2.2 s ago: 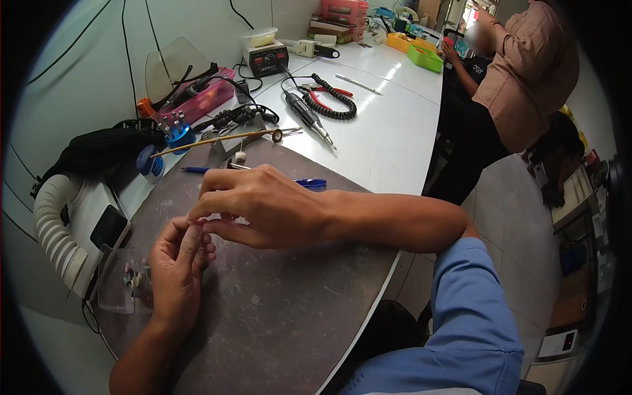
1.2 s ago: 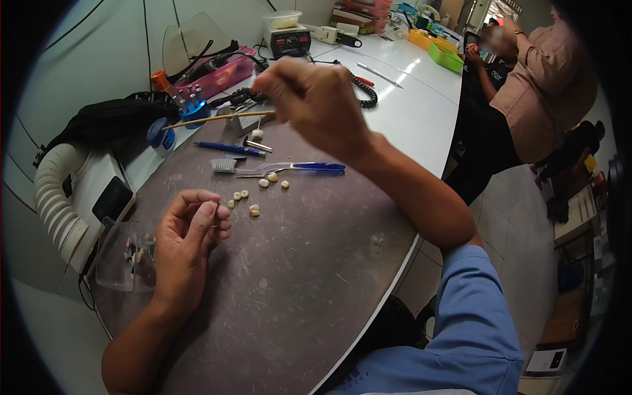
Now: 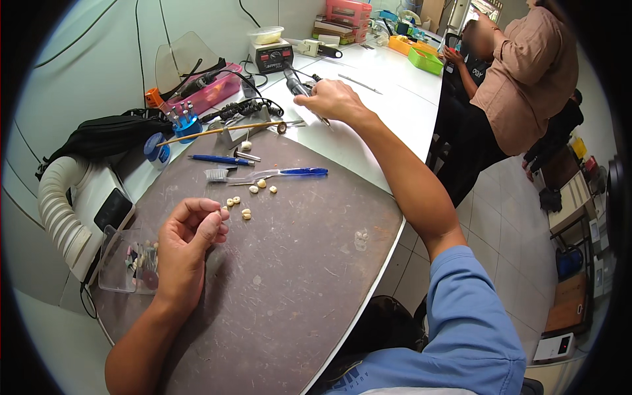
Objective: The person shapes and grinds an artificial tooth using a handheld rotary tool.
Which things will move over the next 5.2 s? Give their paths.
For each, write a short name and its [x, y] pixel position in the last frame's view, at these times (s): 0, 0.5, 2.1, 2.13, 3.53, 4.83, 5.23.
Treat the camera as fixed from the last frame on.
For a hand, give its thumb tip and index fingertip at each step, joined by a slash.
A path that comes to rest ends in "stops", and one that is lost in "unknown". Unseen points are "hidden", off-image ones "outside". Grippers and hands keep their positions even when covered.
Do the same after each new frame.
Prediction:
black and silver rotary handpiece: [304, 96] [303, 76] [288, 145] [292, 148] [295, 188] [293, 200] [291, 199]
small ivory artificial tooth: [224, 208] [219, 212] [214, 201] stops
left hand: [219, 211]/[217, 206] [211, 207]/[216, 208] [206, 203]/[213, 194] [206, 203]/[214, 194] [204, 206]/[212, 195] stops
right hand: [295, 99]/[318, 107] [287, 67]/[296, 81] [234, 159]/[234, 140] [236, 162]/[240, 143] [240, 199]/[239, 179] [238, 210]/[235, 186] [237, 209]/[235, 185]

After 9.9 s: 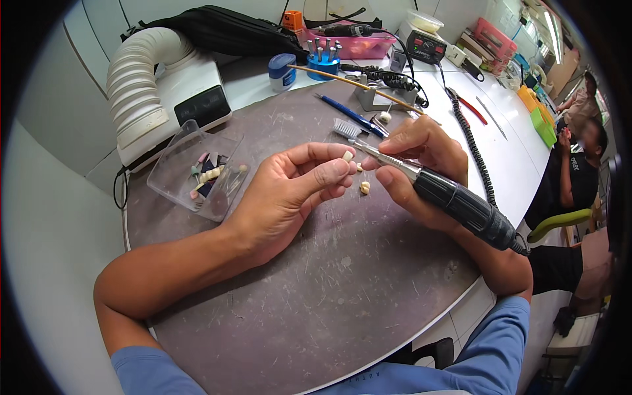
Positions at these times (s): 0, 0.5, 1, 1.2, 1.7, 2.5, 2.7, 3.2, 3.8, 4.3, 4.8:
black and silver rotary handpiece: [440, 191] [435, 197] [441, 192] [439, 193] [435, 196] [417, 187] [411, 187] [438, 177] [447, 193] [443, 198] [441, 204]
small ivory artificial tooth: [348, 156] [348, 155] [346, 156] [346, 156] [344, 157] [337, 166] [342, 167] [356, 169] [351, 167] stops
left hand: [342, 161]/[348, 151] [342, 160]/[348, 150] [342, 162]/[347, 150] [343, 161]/[346, 151] [341, 162]/[346, 150] [333, 162]/[335, 156] [343, 172]/[341, 161] [349, 168]/[352, 161] [344, 168]/[357, 159] [345, 171]/[353, 161] [341, 166]/[352, 155]
right hand: [381, 170]/[389, 148] [376, 179]/[385, 155] [379, 176]/[387, 153] [378, 176]/[388, 151] [377, 181]/[386, 157] [361, 166]/[362, 144] [357, 174]/[360, 151] [379, 151]/[370, 137] [397, 177]/[381, 145] [386, 181]/[387, 152] [383, 190]/[390, 161]

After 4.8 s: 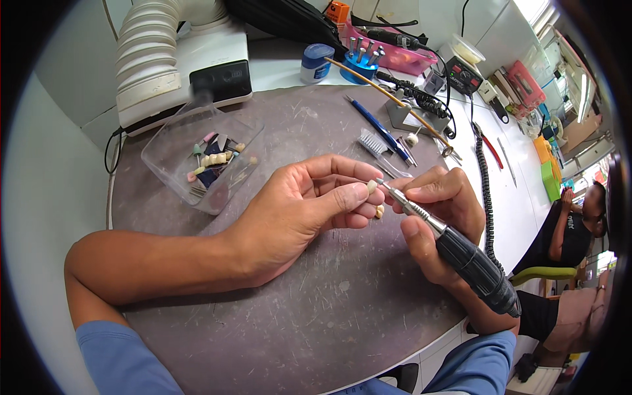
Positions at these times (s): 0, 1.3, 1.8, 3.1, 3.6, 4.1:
black and silver rotary handpiece: [457, 249] [469, 227] [471, 174] [471, 251] stops
small ivory artificial tooth: [371, 186] [362, 184] [356, 209] [383, 213] [384, 211] [388, 215]
left hand: [367, 185]/[378, 175] [359, 185]/[359, 174] [360, 210]/[362, 201] [381, 210]/[386, 206] [382, 216]/[381, 206] [376, 227]/[381, 223]
right hand: [403, 220]/[416, 192] [413, 192]/[416, 175] [440, 125]/[438, 129] [457, 248]/[466, 229] [461, 252]/[467, 234] [456, 253]/[467, 239]

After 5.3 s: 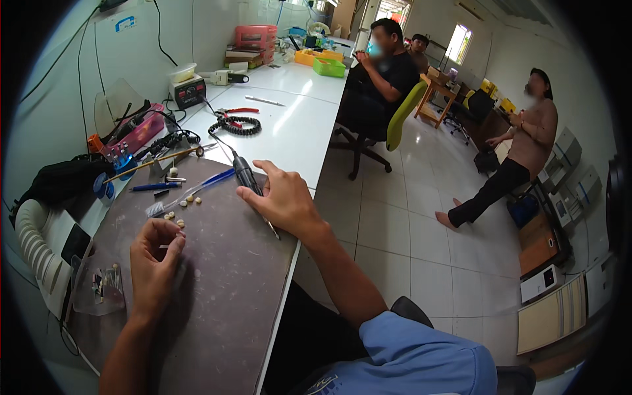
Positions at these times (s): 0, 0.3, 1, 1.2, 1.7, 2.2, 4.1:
right hand: [243, 191]/[261, 165] [240, 187]/[258, 169] [249, 181]/[263, 164] [249, 182]/[262, 166] [248, 182]/[263, 166] [321, 147]/[331, 148] [378, 221]/[402, 204]

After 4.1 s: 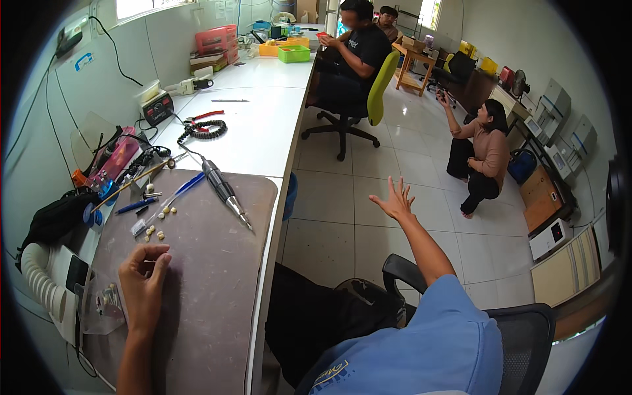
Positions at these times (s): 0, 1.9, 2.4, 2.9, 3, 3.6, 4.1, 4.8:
black and silver rotary handpiece: [224, 191] [224, 191] [224, 191] [224, 191] [224, 191] [224, 191] [224, 191] [218, 178]
right hand: [369, 196]/[392, 175] [352, 213]/[370, 193] [358, 199]/[377, 179] [358, 252]/[359, 245] [351, 255]/[352, 248] [342, 246]/[342, 237] [286, 172]/[281, 169] [215, 189]/[236, 192]

